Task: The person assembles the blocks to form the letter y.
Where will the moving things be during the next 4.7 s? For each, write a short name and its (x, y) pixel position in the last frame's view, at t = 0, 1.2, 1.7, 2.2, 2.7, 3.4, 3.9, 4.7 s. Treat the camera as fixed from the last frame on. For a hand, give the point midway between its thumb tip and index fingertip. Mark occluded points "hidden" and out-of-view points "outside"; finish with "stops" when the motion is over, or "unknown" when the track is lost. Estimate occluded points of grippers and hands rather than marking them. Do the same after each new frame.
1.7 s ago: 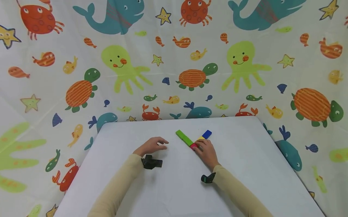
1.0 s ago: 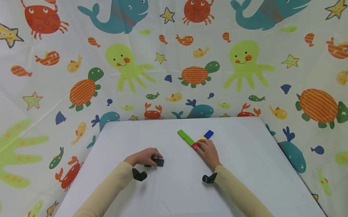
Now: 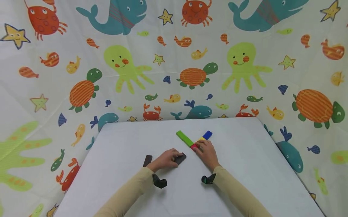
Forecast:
dark gray rectangular block: (180, 159) (187, 156) (187, 155) (188, 155) stops
left hand: (178, 161) (184, 158) (185, 157) (186, 155) stops

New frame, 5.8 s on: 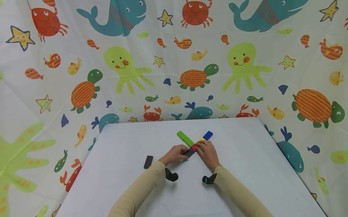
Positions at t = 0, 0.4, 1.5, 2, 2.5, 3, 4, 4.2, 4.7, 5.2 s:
dark purple-gray rectangular block: (148, 162) (148, 162) (148, 162) (148, 162) (146, 164) (152, 162) (175, 163) stops
left hand: (186, 155) (186, 155) (177, 152) (143, 160) (145, 164) (153, 164) (175, 165) stops

